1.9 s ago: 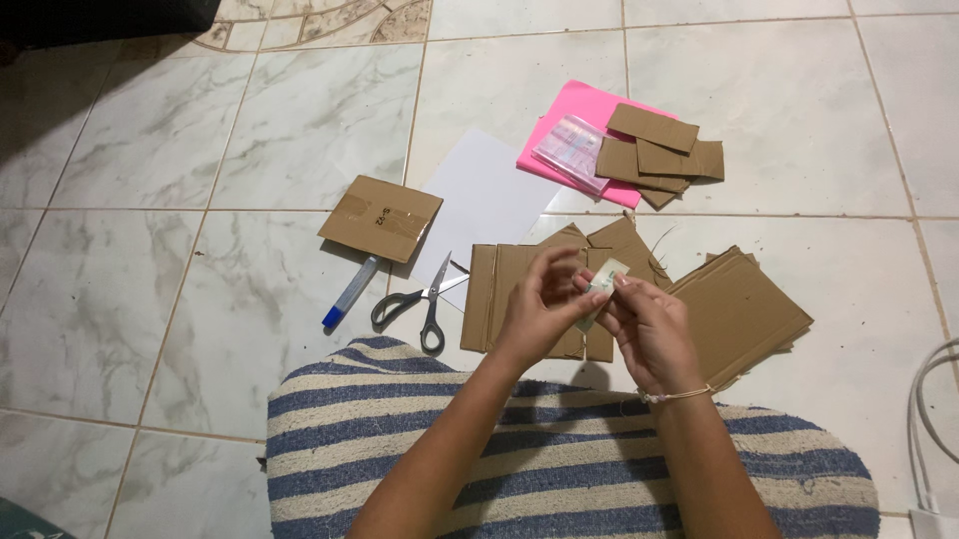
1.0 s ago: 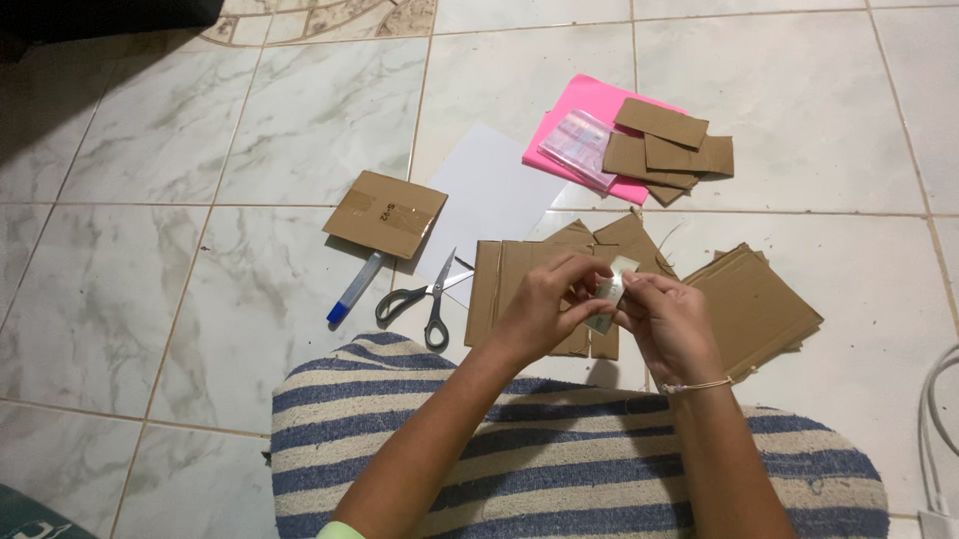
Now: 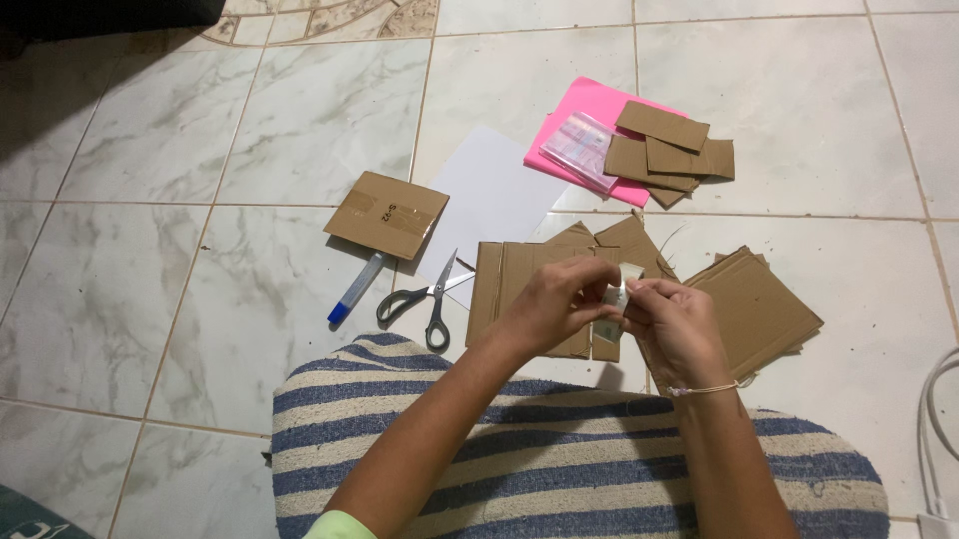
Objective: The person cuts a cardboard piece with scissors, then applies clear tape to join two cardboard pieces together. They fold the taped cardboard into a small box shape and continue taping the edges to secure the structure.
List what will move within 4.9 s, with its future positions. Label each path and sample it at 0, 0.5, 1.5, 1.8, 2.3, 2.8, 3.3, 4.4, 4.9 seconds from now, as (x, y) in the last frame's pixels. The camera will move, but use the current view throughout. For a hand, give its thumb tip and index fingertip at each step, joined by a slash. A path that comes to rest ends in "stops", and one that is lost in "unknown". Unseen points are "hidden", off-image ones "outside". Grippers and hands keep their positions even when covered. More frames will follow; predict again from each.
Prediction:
roll of clear tape: (619, 293) (619, 293) (608, 287) (598, 297) (596, 303) (601, 304) (604, 291) (625, 287) (627, 283)
left hand: (617, 313)/(615, 285) (616, 315)/(616, 283) (608, 317)/(592, 285) (578, 278)/(593, 234) (594, 283)/(589, 271) (597, 279)/(599, 270) (588, 272)/(601, 246) (597, 267)/(599, 260) (611, 275)/(611, 272)
right hand: (637, 282)/(623, 287) (639, 278)/(623, 284) (629, 275)/(613, 280) (615, 276)/(601, 283) (609, 299)/(598, 289) (611, 283)/(595, 291) (600, 309)/(589, 275) (619, 297)/(612, 271) (612, 299)/(607, 273)

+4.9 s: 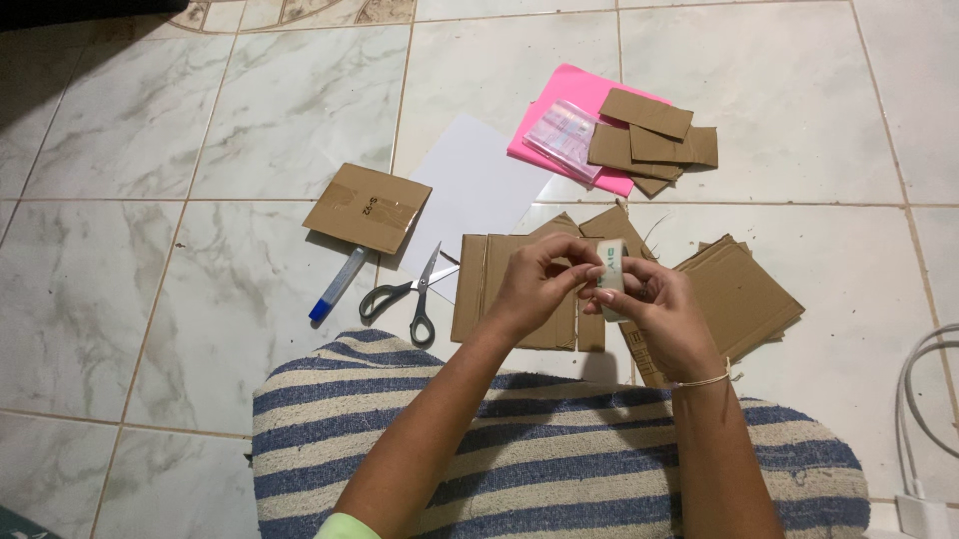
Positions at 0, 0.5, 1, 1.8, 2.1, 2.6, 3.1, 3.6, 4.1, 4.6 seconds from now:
roll of clear tape: (611, 277) (616, 279) (610, 276) (603, 274) (597, 281) (575, 277) (596, 307) (630, 350) (639, 382) (626, 399)
left hand: (596, 269)/(596, 266) (600, 267)/(599, 259) (602, 277)/(604, 250) (587, 259)/(586, 263) (578, 249)/(583, 235) (559, 238)/(555, 241) (480, 228)/(481, 232) (546, 225)/(544, 229) (605, 238)/(596, 241) (602, 237)/(595, 237)
right hand: (597, 293)/(592, 267) (598, 290)/(595, 266) (601, 293)/(596, 266) (593, 288)/(585, 264) (590, 290)/(580, 268) (573, 300)/(571, 302) (573, 306)/(595, 327) (630, 356)/(638, 383) (625, 359)/(628, 398) (623, 360)/(613, 390)

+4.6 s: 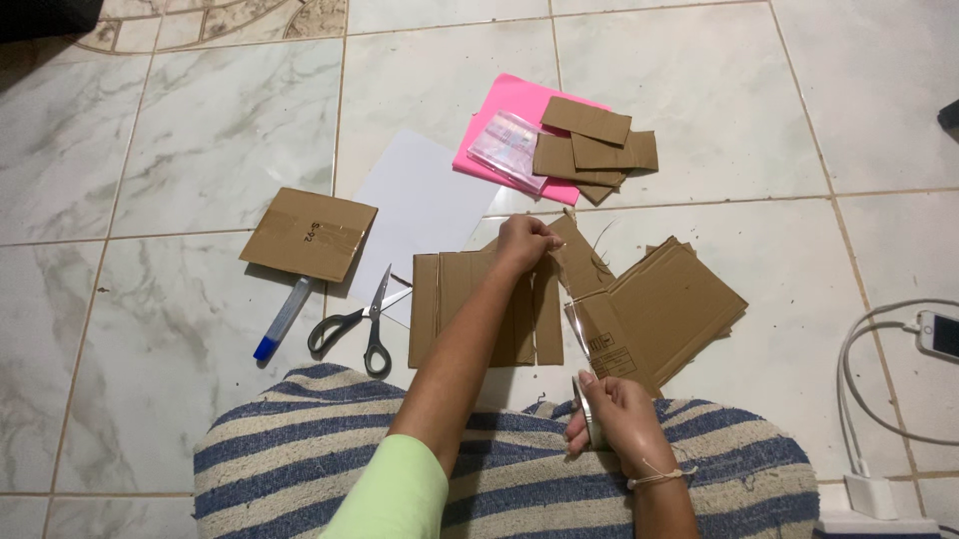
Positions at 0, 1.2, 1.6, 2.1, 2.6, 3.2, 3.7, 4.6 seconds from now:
roll of clear tape: (589, 412) (517, 348) (518, 337) (530, 345) (518, 329) (551, 319) (544, 310) (553, 309)
black-handled scissors: (367, 314) (367, 314) (367, 314) (383, 318) (385, 316) (352, 268) (340, 251) (501, 297)
left hand: (558, 241)/(552, 241) (512, 274)/(549, 263) (514, 271)/(565, 252) (386, 329)/(358, 324) (374, 345)/(365, 333) (345, 322)/(308, 270) (318, 258)/(308, 222) (472, 338)/(458, 324)
right hand: (584, 371)/(576, 402) (558, 288)/(569, 259) (558, 264)/(569, 250) (571, 267)/(580, 256) (574, 253)/(580, 242) (598, 244)/(600, 235) (610, 242)/(614, 233) (601, 236)/(605, 231)

